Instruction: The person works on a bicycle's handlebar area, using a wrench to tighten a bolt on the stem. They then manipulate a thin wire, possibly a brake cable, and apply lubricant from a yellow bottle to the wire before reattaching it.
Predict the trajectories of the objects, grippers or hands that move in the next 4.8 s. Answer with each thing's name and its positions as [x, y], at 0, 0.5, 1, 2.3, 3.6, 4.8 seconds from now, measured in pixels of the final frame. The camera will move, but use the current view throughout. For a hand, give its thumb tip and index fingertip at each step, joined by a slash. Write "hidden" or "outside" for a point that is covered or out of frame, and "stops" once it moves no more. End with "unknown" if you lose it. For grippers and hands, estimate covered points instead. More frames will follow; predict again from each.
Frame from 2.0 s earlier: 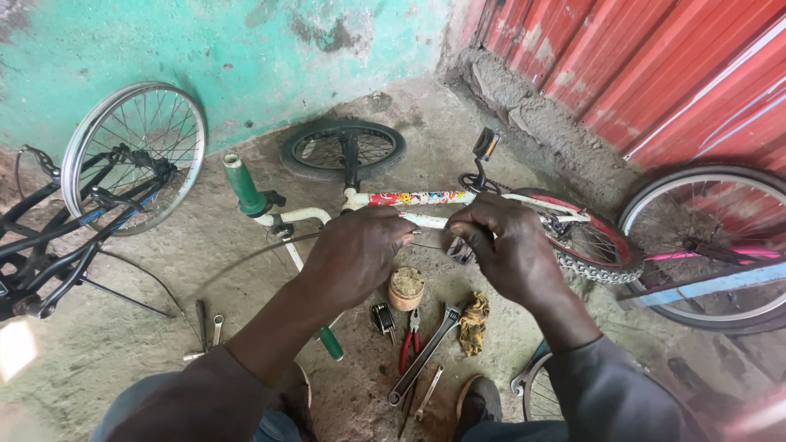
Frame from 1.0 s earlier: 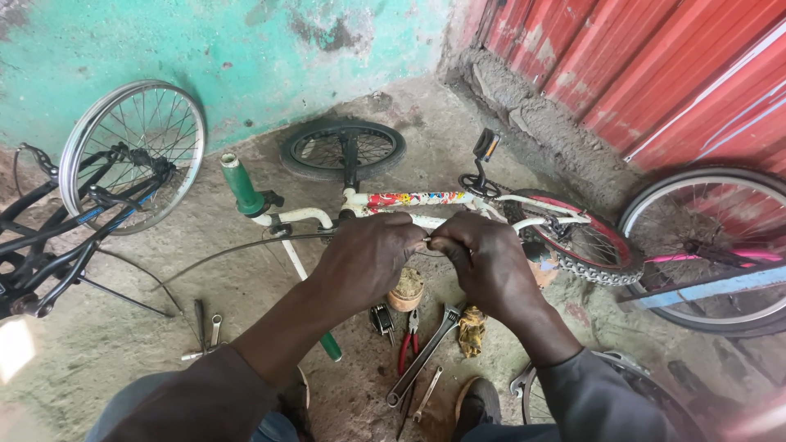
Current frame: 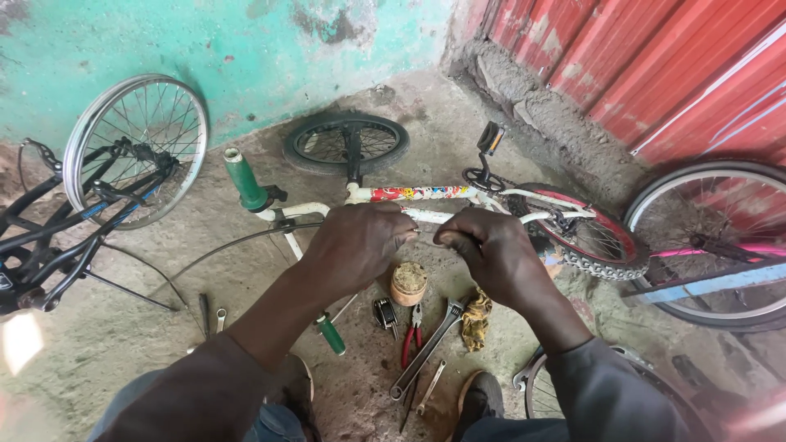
thin steel brake wire: [427, 243] [427, 238] hidden hidden hidden [404, 226]
left hand: [406, 233]/[397, 244] [411, 239]/[402, 252] [412, 246]/[402, 252] [396, 243]/[394, 252] [400, 247]/[396, 257] [397, 253]/[390, 262]
right hand: [442, 238]/[442, 244] [436, 237]/[439, 245] [432, 245]/[438, 252] [410, 248]/[417, 257] [416, 249]/[419, 257] [404, 251]/[414, 262]

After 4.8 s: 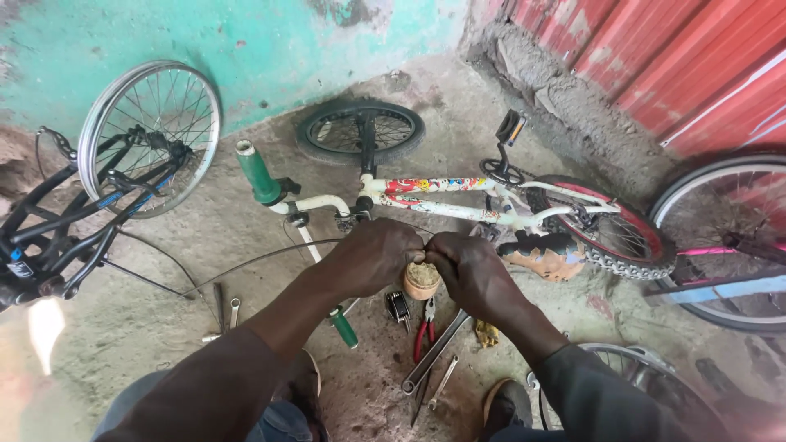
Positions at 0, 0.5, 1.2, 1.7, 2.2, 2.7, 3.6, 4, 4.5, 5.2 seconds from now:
black brake cable housing: [295, 247] [296, 265] [294, 270] [219, 255] hidden hidden [255, 298] hidden hidden [332, 256]
left hand: [416, 257]/[409, 265] [413, 249]/[415, 256] [412, 261]/[412, 262] [311, 220]/[316, 216] [247, 169]/[245, 175] [261, 157]/[268, 149] [258, 175]/[249, 181] [288, 175]/[252, 180] [267, 178]/[274, 194] [270, 184]/[277, 197]
right hand: [424, 256]/[435, 268] [430, 247]/[431, 255] [418, 259]/[428, 272] [503, 225]/[516, 193] [522, 279]/[519, 256] [515, 290]/[508, 266] [526, 294]/[521, 284] [531, 261]/[536, 247] [499, 272]/[508, 263] [507, 268]/[517, 255]

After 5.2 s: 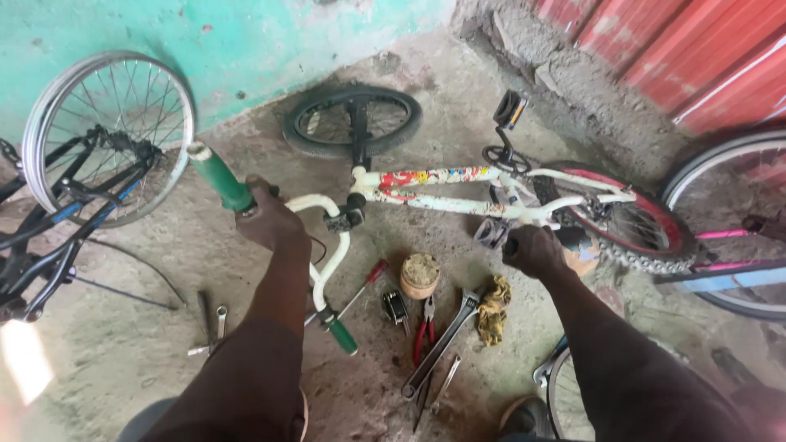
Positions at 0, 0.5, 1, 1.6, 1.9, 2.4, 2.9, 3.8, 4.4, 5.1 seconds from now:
black brake cable housing: [322, 248] [316, 242] [321, 240] [316, 236] [313, 235] [289, 256] hidden hidden hidden [388, 383]
thin steel brake wire: hidden hidden hidden hidden hidden hidden hidden [436, 176] [446, 201] [452, 200]
small white bicycle with green grips: [434, 177] [429, 179] [426, 180] [425, 176] [426, 172] [420, 166] [428, 168] stops
left hand: [250, 174]/[259, 188] [243, 171]/[252, 187] [241, 173]/[251, 185] [267, 146]/[261, 151] [232, 156]/[244, 172] [223, 208]/[230, 207] [402, 247]/[368, 231] [435, 258]/[459, 249] [444, 268]/[457, 268] [442, 271]/[448, 302]
right hand: [503, 252]/[513, 238] [483, 258]/[496, 264] [483, 248]/[495, 263] [482, 234]/[490, 255] [481, 236]/[493, 251] [475, 230]/[484, 237] [470, 205]/[464, 195] [454, 300]/[456, 275] [450, 281]/[452, 249] [448, 255]/[447, 272]

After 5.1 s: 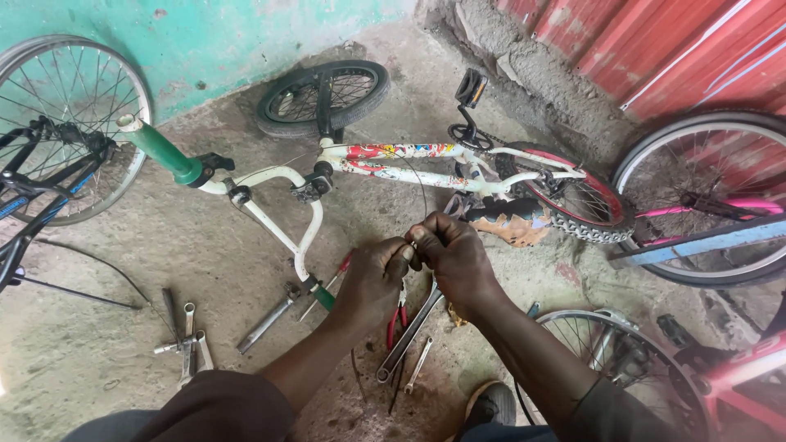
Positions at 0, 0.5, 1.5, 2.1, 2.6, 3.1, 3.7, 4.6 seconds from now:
black brake cable housing: [354, 356] [354, 348] [417, 244] [326, 361] [399, 231] [459, 199] [619, 405] [475, 214]
thin steel brake wire: [414, 172] [414, 172] hidden [396, 159] [398, 158] [363, 180] [417, 322] hidden
left hand: [406, 243]/[413, 273] [406, 238]/[417, 264] [401, 257]/[418, 269] [407, 254]/[410, 275] [392, 242]/[407, 252] [401, 213]/[386, 250] [566, 387]/[553, 382] [418, 236]/[429, 228]
right hand: [413, 228]/[411, 245] [417, 217]/[415, 232] [430, 203]/[424, 222] [428, 209]/[424, 213] [438, 211]/[432, 211] [512, 234]/[511, 230] outside [715, 433]/[704, 417]

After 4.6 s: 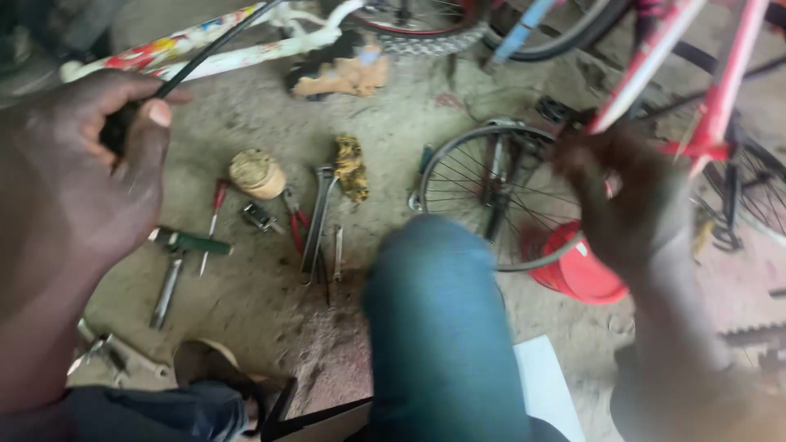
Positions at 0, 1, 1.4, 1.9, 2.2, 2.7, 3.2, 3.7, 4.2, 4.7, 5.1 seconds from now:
black brake cable housing: [215, 47] [169, 108] [152, 130] [201, 243] [154, 303] outside outside [7, 267] outside [13, 263] [22, 285]
thin steel brake wire: hidden hidden hidden [82, 72] [92, 69] [108, 65] [126, 61] [121, 65] [128, 62] [89, 65] [123, 66]
left hand: [153, 112]/[166, 95] [180, 157]/[157, 141] [113, 105]/[99, 115] [114, 110]/[156, 119] [189, 146]/[218, 152] [143, 153]/[170, 158] [152, 140]/[176, 156] [159, 135]/[177, 151] [150, 145]/[176, 153] [162, 150]/[188, 155] [170, 150]/[192, 158]
right hand: [576, 172]/[564, 162] [203, 156]/[214, 158] [177, 151]/[186, 154] [194, 172]/[197, 161] [118, 139]/[98, 132] [145, 143]/[170, 142] [177, 146]/[182, 144] [172, 142]/[179, 144] [178, 134]/[178, 133] [148, 150]/[183, 154] [171, 142]/[190, 143]

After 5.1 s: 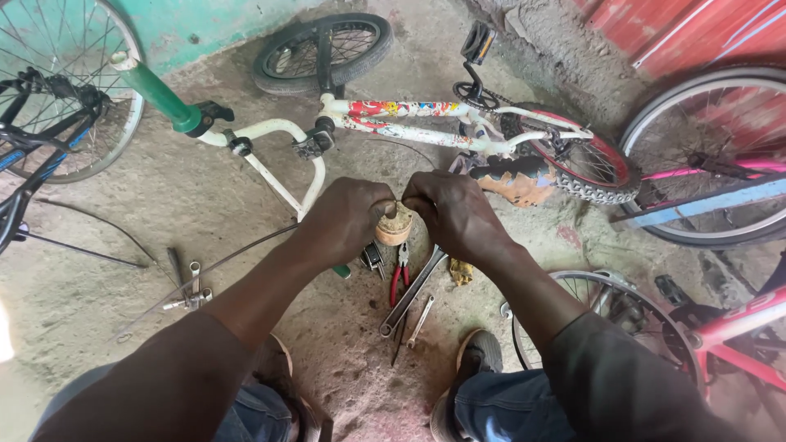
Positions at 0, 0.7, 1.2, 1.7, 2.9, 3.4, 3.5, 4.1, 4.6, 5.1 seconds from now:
black brake cable housing: [252, 244] hidden hidden hidden [239, 247] [255, 232] [256, 232] [251, 222] [242, 228] [259, 227]
thin steel brake wire: [409, 146] [401, 150] [397, 148] [397, 149] hidden [385, 145] [387, 143] [393, 151] [376, 152] [385, 155]
left hand: [392, 203]/[396, 212] [386, 210]/[395, 221] [388, 219]/[392, 227] [380, 212]/[390, 222] [375, 207]/[379, 217] [380, 210]/[391, 217] [381, 209]/[394, 215] [380, 202]/[384, 213] [382, 201]/[386, 212] [383, 208]/[393, 215]

